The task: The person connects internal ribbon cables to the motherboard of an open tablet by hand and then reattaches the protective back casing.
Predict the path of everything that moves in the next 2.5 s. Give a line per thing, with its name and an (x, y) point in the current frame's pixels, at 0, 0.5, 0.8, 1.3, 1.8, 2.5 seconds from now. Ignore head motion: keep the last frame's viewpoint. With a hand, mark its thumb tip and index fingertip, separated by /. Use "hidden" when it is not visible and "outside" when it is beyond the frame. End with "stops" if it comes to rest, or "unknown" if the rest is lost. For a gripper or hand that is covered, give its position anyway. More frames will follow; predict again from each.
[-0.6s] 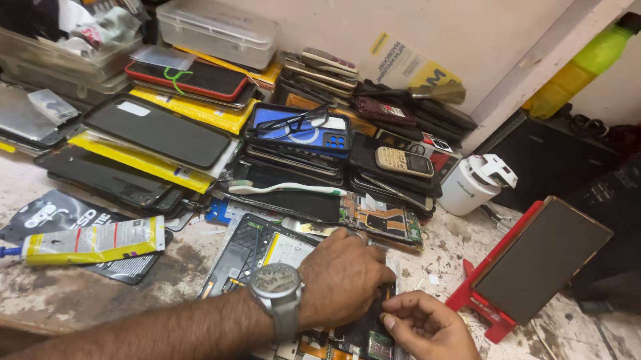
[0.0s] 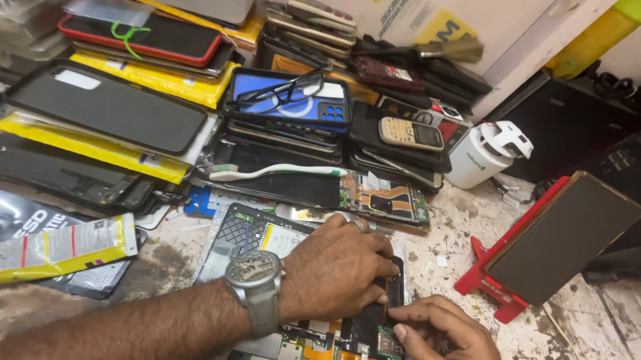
orange ribbon cable: (386, 304) (390, 289) (393, 291) (395, 288) stops
left hand: (380, 301)/(383, 279) (377, 292)/(383, 266) (373, 301)/(382, 263) (369, 303)/(378, 257) (370, 302)/(376, 256) (369, 301)/(371, 260)
right hand: (397, 325)/(397, 310) (395, 323)/(396, 320) (399, 320)/(399, 318) (403, 321)/(406, 320) stops

